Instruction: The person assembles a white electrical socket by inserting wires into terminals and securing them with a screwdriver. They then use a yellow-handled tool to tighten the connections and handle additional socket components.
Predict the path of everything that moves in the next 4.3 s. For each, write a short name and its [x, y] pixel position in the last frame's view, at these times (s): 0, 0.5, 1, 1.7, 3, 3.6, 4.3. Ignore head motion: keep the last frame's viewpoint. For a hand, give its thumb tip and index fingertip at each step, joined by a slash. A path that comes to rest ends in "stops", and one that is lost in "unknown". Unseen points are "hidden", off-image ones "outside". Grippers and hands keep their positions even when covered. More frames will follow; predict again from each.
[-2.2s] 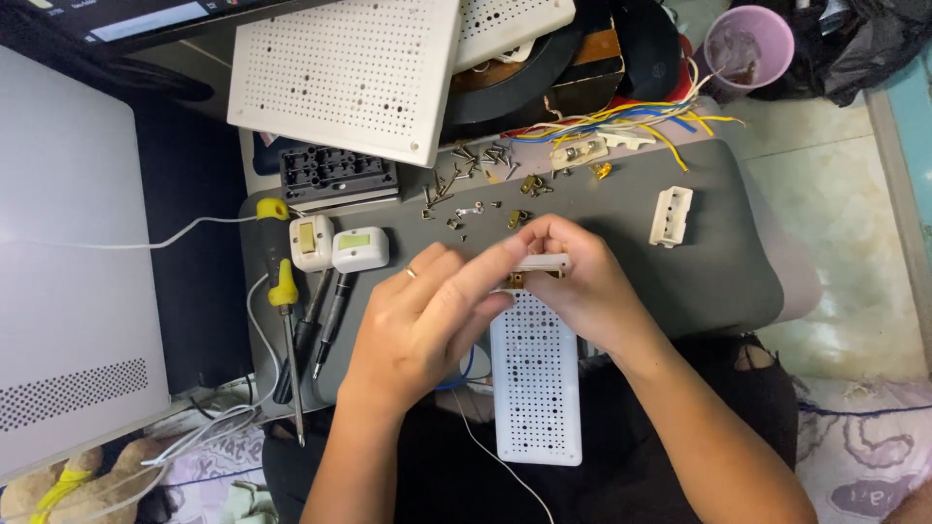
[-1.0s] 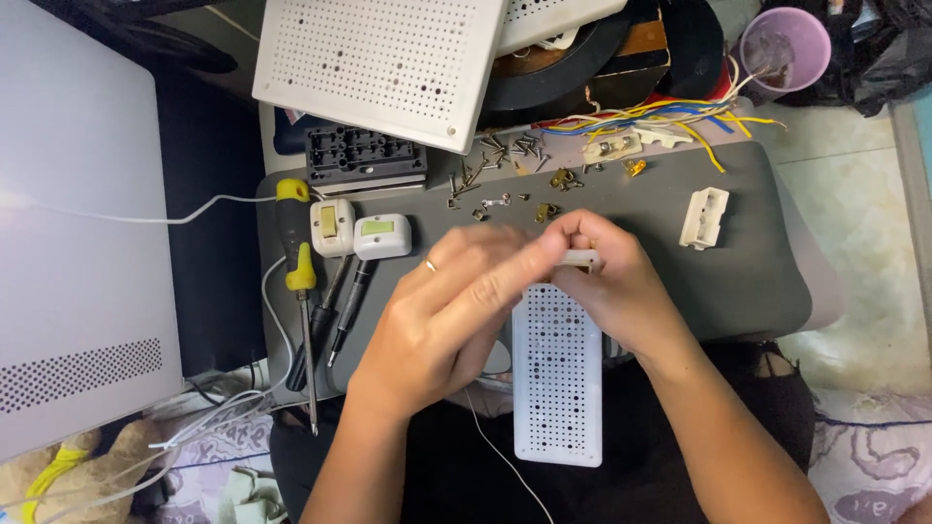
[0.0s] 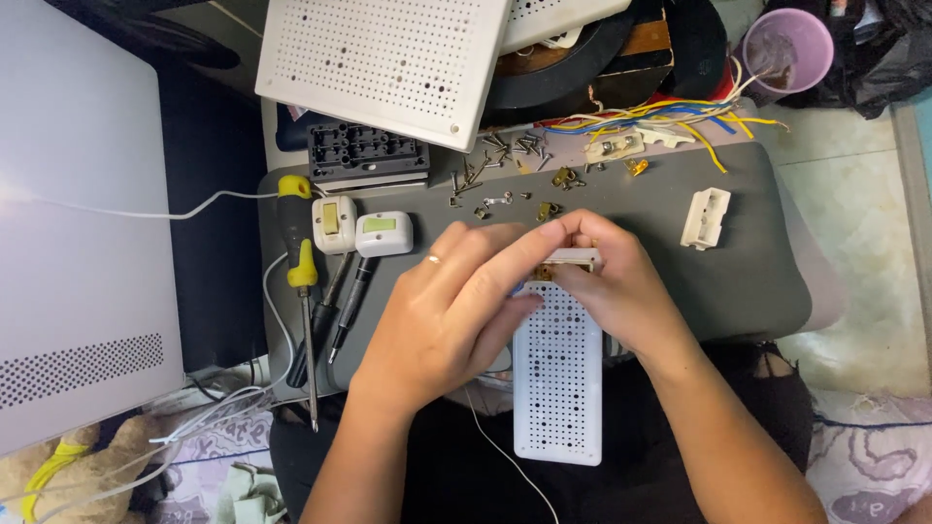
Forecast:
narrow white perforated board: [558, 371] [558, 372] [557, 367] [567, 342] [514, 338] [545, 348] [595, 366]
cream socket base with yellowish interior: [565, 263] [561, 265] [557, 262] [579, 267] [525, 234] [570, 246] [537, 289]
small silver screwdriver with blue cap: hidden hidden [496, 274] [487, 269] [453, 240] [451, 243] [435, 233]
short blue wire: hidden hidden [479, 357] [489, 344] [472, 347] [459, 356] [454, 351]
left hand: [534, 289]/[547, 227] [537, 291]/[539, 228] [507, 285]/[502, 234] [510, 287]/[516, 282] [474, 242]/[491, 256] [475, 249]/[488, 268] [440, 238]/[436, 256]
right hand: [560, 267]/[544, 252] [558, 273]/[541, 252] [562, 270]/[543, 255] [551, 285]/[555, 256] [593, 207]/[568, 213] [548, 253]/[552, 223] [547, 293]/[514, 282]

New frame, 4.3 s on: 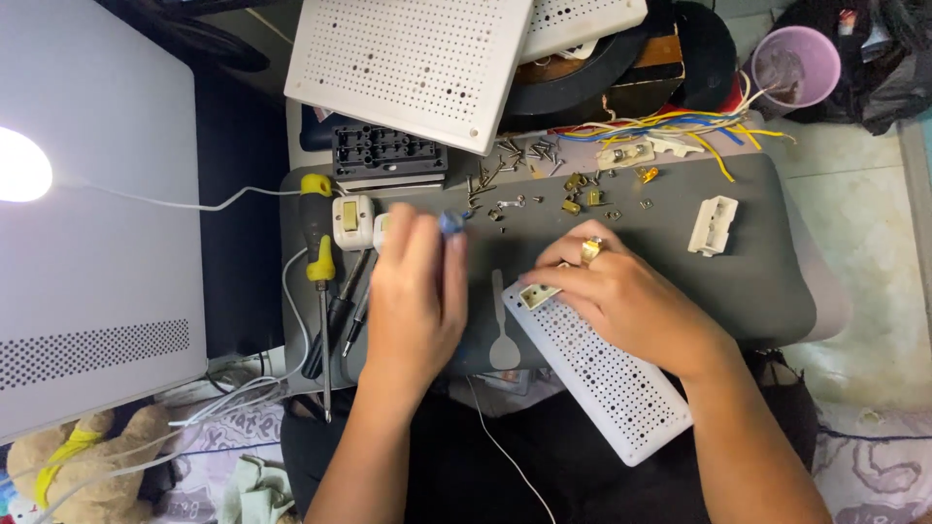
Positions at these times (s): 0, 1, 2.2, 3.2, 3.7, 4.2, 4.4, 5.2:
narrow white perforated board: [599, 368] [607, 370] [607, 373] [600, 366] [613, 352] [613, 352] [613, 352] [617, 370]
yellow and black screwdriver: [320, 263] [320, 263] [320, 263] [320, 263] [316, 253] [364, 273] [457, 263] [553, 299]
small silver screwdriver with blue cap: [449, 233] [565, 281] hidden [399, 293] [406, 280] stops
short blue wire: [462, 349] [431, 266] stops
left hand: [453, 237]/[449, 255] [548, 292]/[564, 254] [559, 278]/[590, 252] [414, 317]/[388, 288] [340, 261]/[303, 231] [378, 297]/[312, 212] [507, 294]/[305, 205] [532, 313]/[539, 253]
right hand: [554, 295]/[522, 283] [549, 295]/[539, 263] [552, 287]/[537, 255] [566, 304]/[537, 269] unknown

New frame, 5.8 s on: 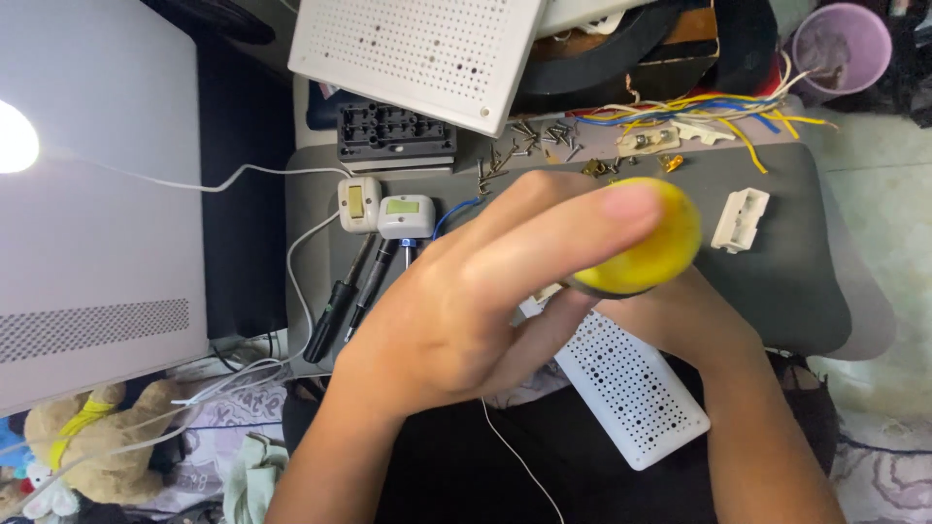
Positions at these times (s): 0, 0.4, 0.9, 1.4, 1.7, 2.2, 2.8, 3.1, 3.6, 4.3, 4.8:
narrow white perforated board: [619, 371] [622, 395] [627, 419] [625, 385] [621, 375] [620, 374] [621, 371] [627, 382] [630, 372] stops
yellow and black screwdriver: [619, 250] [629, 235] [650, 303] [640, 305] [670, 289] [658, 278] [652, 275] [692, 255] [657, 291] [657, 264] [720, 290]
left hand: [574, 265]/[627, 201] [633, 274]/[645, 217] [653, 333]/[687, 264] [680, 321]/[689, 242] [672, 308]/[728, 236] [658, 312]/[751, 221] [679, 293]/[753, 229] [631, 279]/[811, 287] [725, 300]/[708, 224] [724, 286]/[724, 216] [701, 317]/[782, 245]
right hand: [584, 289]/[594, 295] [560, 278]/[564, 281] [549, 281]/[547, 273] [563, 275]/[555, 259] [569, 275]/[559, 258] [569, 276]/[557, 255] [564, 280]/[546, 254] [567, 279]/[547, 228] [564, 280]/[543, 234] [564, 286]/[543, 242] [568, 278]/[551, 237]

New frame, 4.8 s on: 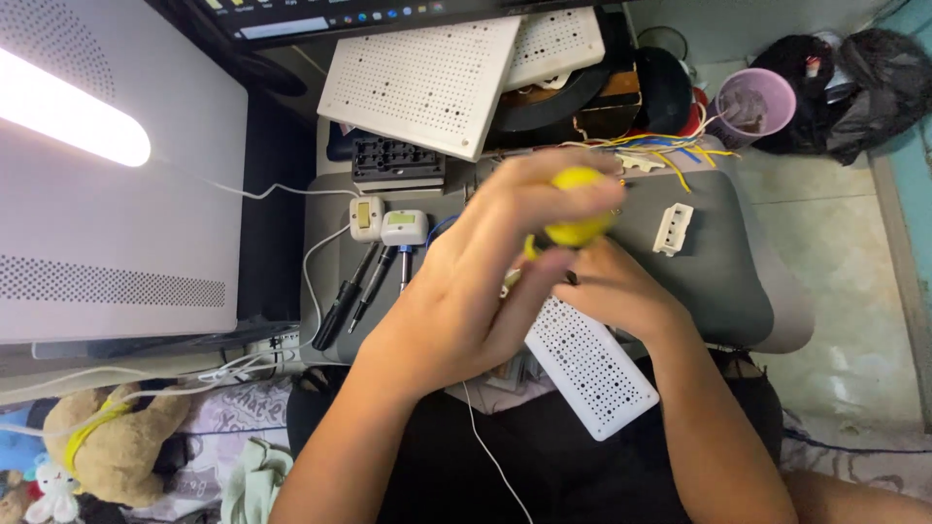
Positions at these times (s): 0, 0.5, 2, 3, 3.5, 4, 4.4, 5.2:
yellow and black screwdriver: [568, 218] [552, 217] [538, 218] [522, 241] [554, 209] [556, 218] [536, 208] [403, 254]
left hand: [572, 246]/[601, 196] [598, 244]/[593, 187] [585, 234]/[589, 171] [596, 232]/[546, 191] [566, 223]/[585, 162] [578, 239]/[606, 165] [593, 225]/[619, 174] [445, 250]/[360, 197]
right hand: [535, 281]/[522, 249] [531, 280]/[521, 250] [527, 280]/[521, 257] [525, 283]/[523, 264] [526, 283]/[526, 266] [525, 282]/[527, 269] [529, 281]/[532, 269] [529, 285]/[537, 273]

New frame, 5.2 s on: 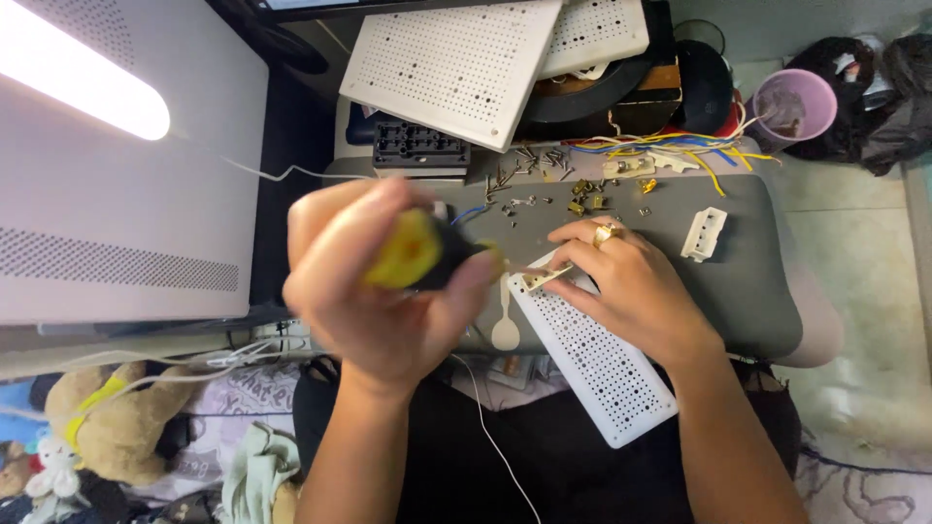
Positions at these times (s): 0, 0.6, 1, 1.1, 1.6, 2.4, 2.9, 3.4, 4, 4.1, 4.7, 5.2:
narrow white perforated board: [593, 349] [555, 365] [555, 365] [555, 365] [555, 365] [555, 365] [555, 365] [555, 365] [555, 365] [555, 365] [564, 367] [601, 331]
cream socket base with yellowish interior: [549, 275] [544, 279] [545, 278] [546, 274] [547, 277] [544, 273] [551, 258] [467, 254] stops
yellow and black screwdriver: [444, 258] [202, 300] [117, 356] [117, 356] [171, 358] [291, 322] [286, 305] [298, 296] [309, 294] [316, 294] [302, 281] [349, 275]
small silver screw: hidden hidden hidden hidden hidden hidden hidden hidden [497, 263] [497, 252] [490, 231] [490, 231]
left hand: [488, 255]/[403, 194] [220, 274]/[149, 234] [235, 273]/[170, 226] [238, 268]/[175, 221] [266, 259]/[210, 213] [320, 242]/[266, 203] [296, 236]/[243, 199] [295, 231]/[243, 199] [304, 225]/[260, 182] [308, 224]/[264, 182] [283, 201]/[258, 165] [355, 204]/[317, 170]
right hand: [551, 287]/[560, 275] [563, 276]/[561, 280] [565, 276]/[562, 275] [568, 274]/[564, 275] [567, 278]/[563, 277] [563, 277]/[555, 275] [563, 266]/[562, 257] [491, 251]/[489, 252] [510, 261]/[509, 255] [512, 252]/[510, 248] [516, 292]/[542, 265] [537, 328]/[541, 259]

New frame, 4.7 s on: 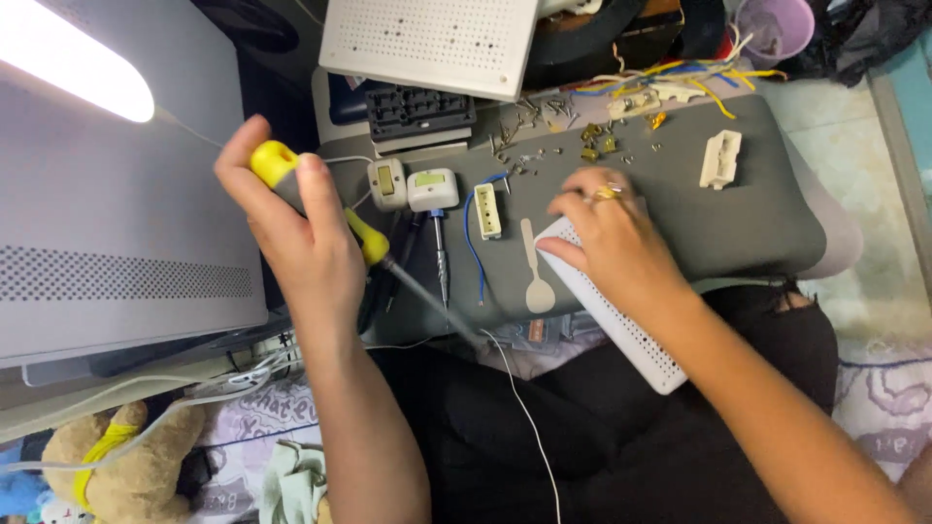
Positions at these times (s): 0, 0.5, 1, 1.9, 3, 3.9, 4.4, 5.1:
narrow white perforated board: [615, 306] [646, 263] [654, 244] stops
cream socket base with yellowish interior: [488, 211] [488, 211] [488, 211] [485, 197] [472, 150] [475, 164] stops
off-white socket base: [719, 159] [719, 159] [719, 159] [719, 166] [576, 238] [583, 224] [673, 188] [648, 216]
yellow and black screwdriver: [361, 237] [379, 246] [391, 221] [400, 186] stops
short blue wire: [469, 233] [469, 233] [469, 233] [469, 233] [469, 233] [469, 233] [469, 233] [497, 255]
left hand: [307, 165]/[270, 130] [363, 177]/[314, 147] [368, 183]/[327, 154] [495, 215]/[493, 169] [492, 188]/[505, 173] [425, 170]/[450, 162] [453, 272]/[486, 254] [524, 263]/[533, 261]
right hand: [542, 246]/[566, 212] [571, 277]/[565, 206] [576, 279]/[577, 216] [705, 188]/[723, 135] [565, 264]/[573, 205] [584, 248]/[572, 215] [668, 195]/[670, 178] [620, 229]/[637, 204]

